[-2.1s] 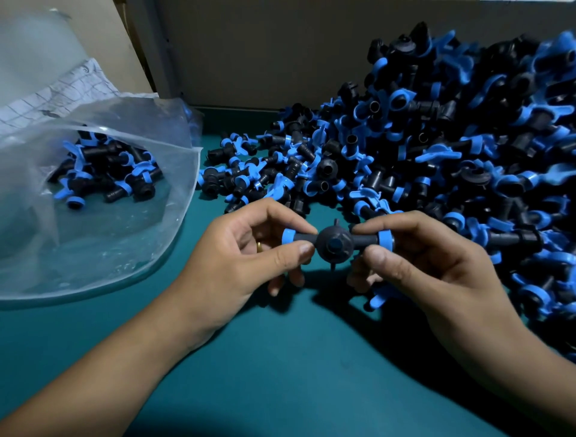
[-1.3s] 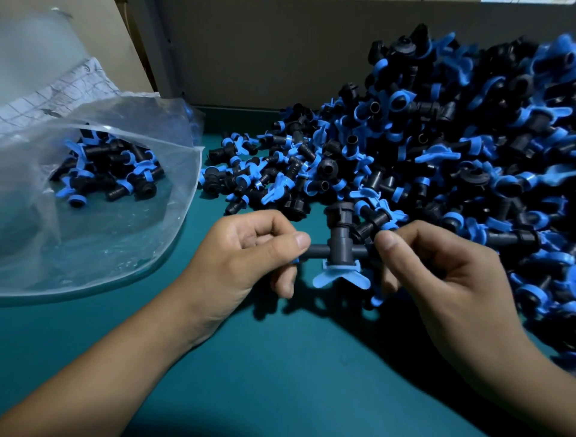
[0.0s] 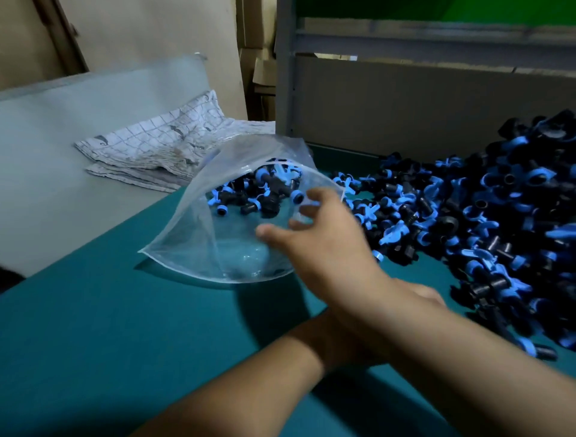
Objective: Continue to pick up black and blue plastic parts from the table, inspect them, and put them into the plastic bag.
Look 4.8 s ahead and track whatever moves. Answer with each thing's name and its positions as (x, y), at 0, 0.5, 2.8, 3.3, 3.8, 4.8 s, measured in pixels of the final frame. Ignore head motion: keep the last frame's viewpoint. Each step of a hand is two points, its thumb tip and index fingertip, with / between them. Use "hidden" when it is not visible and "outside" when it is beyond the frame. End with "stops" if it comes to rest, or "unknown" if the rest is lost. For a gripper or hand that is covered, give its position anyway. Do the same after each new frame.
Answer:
black and blue plastic valve: (511, 338) (511, 338) (500, 320) (277, 230) hidden hidden
right hand: (252, 229)/(285, 195) (497, 336)/(495, 322) (543, 342)/(532, 321) (291, 246)/(299, 233) (409, 257)/(392, 233) (479, 294)/(469, 269)

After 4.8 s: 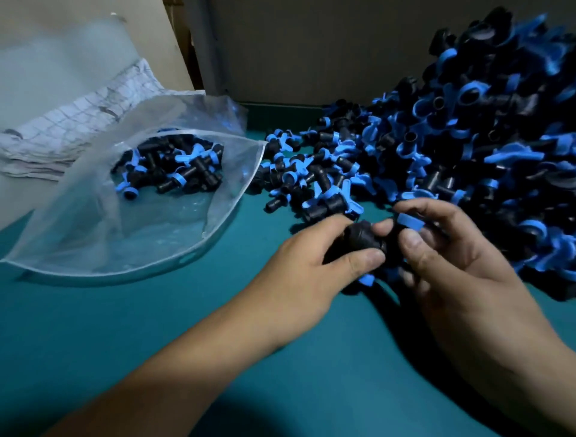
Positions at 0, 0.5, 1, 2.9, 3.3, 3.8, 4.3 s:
black and blue plastic valve: (376, 245) (369, 231) (375, 242) hidden hidden hidden hidden
black and blue plastic valve: hidden hidden hidden hidden (328, 224) (341, 224) (355, 219)
left hand: (377, 252)/(371, 244) (349, 221)/(351, 217) (341, 253)/(335, 241) (322, 227)/(323, 232) (327, 234)/(324, 205) (307, 210)/(315, 212) (319, 190)/(318, 234)
right hand: (407, 240)/(396, 213) (407, 240)/(410, 240) (388, 274)/(424, 268) (357, 206)/(353, 178) (338, 289)/(332, 227) (369, 248)/(382, 235) (406, 203)/(397, 236)

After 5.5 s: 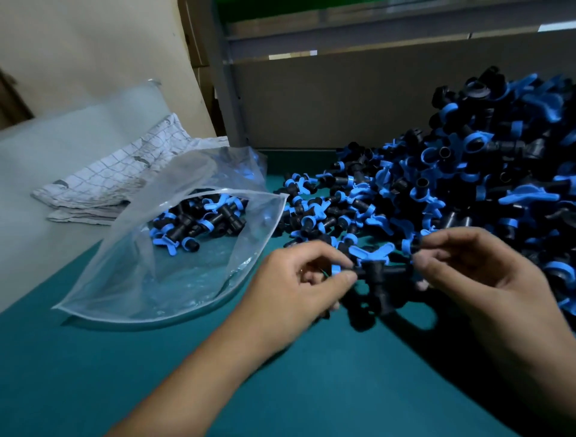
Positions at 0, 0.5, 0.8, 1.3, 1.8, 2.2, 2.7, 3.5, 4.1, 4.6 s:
black and blue plastic valve: (376, 273) (228, 244) (177, 224) hidden hidden hidden hidden hidden hidden hidden
black and blue plastic valve: hidden (348, 253) (348, 253) (348, 253) (346, 267) (358, 267) (357, 265) (348, 261) hidden hidden
left hand: (351, 275)/(349, 268) (220, 233)/(239, 226) (165, 242)/(166, 228) (253, 240)/(277, 247) (349, 279)/(335, 270) (337, 264)/(331, 267) (337, 255)/(333, 262) (323, 246)/(318, 251) (165, 221)/(165, 217) (311, 256)/(335, 249)
right hand: (423, 267)/(424, 246) (424, 256)/(408, 263) (412, 267)/(402, 268) (396, 281)/(389, 262) (404, 277)/(398, 263) (382, 291)/(390, 250) (395, 273)/(401, 279) (396, 270)/(393, 280) (392, 274)/(374, 281) (392, 281)/(378, 290)

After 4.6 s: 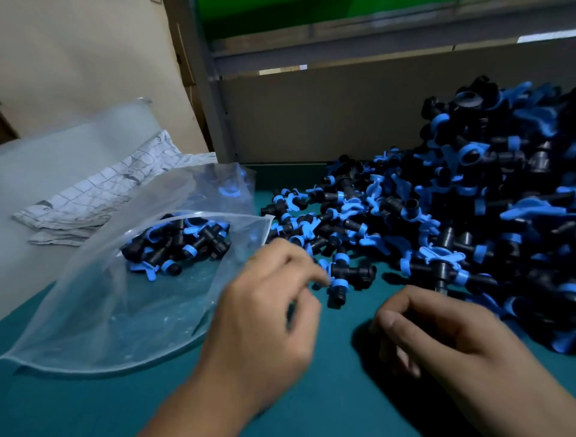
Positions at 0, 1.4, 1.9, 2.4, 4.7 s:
black and blue plastic valve: (345, 275) (373, 311) (360, 295) (355, 310) hidden
left hand: (299, 284)/(324, 275) (327, 301)/(343, 298) (314, 281)/(332, 268) (309, 293)/(325, 292) unknown
right hand: (390, 315)/(374, 323) (400, 302)/(378, 256) (407, 289)/(372, 291) (397, 296)/(376, 278) unknown

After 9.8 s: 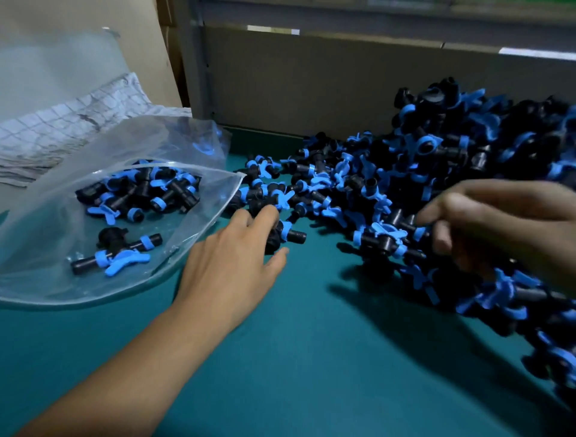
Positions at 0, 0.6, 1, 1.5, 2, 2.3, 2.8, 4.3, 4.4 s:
black and blue plastic valve: hidden (283, 251) (312, 273) (322, 250) (318, 249) (254, 236) (130, 207) hidden hidden
black and blue plastic valve: hidden (331, 276) (311, 350) (311, 350) (311, 350) (311, 350) (306, 353) (310, 267) (309, 271)

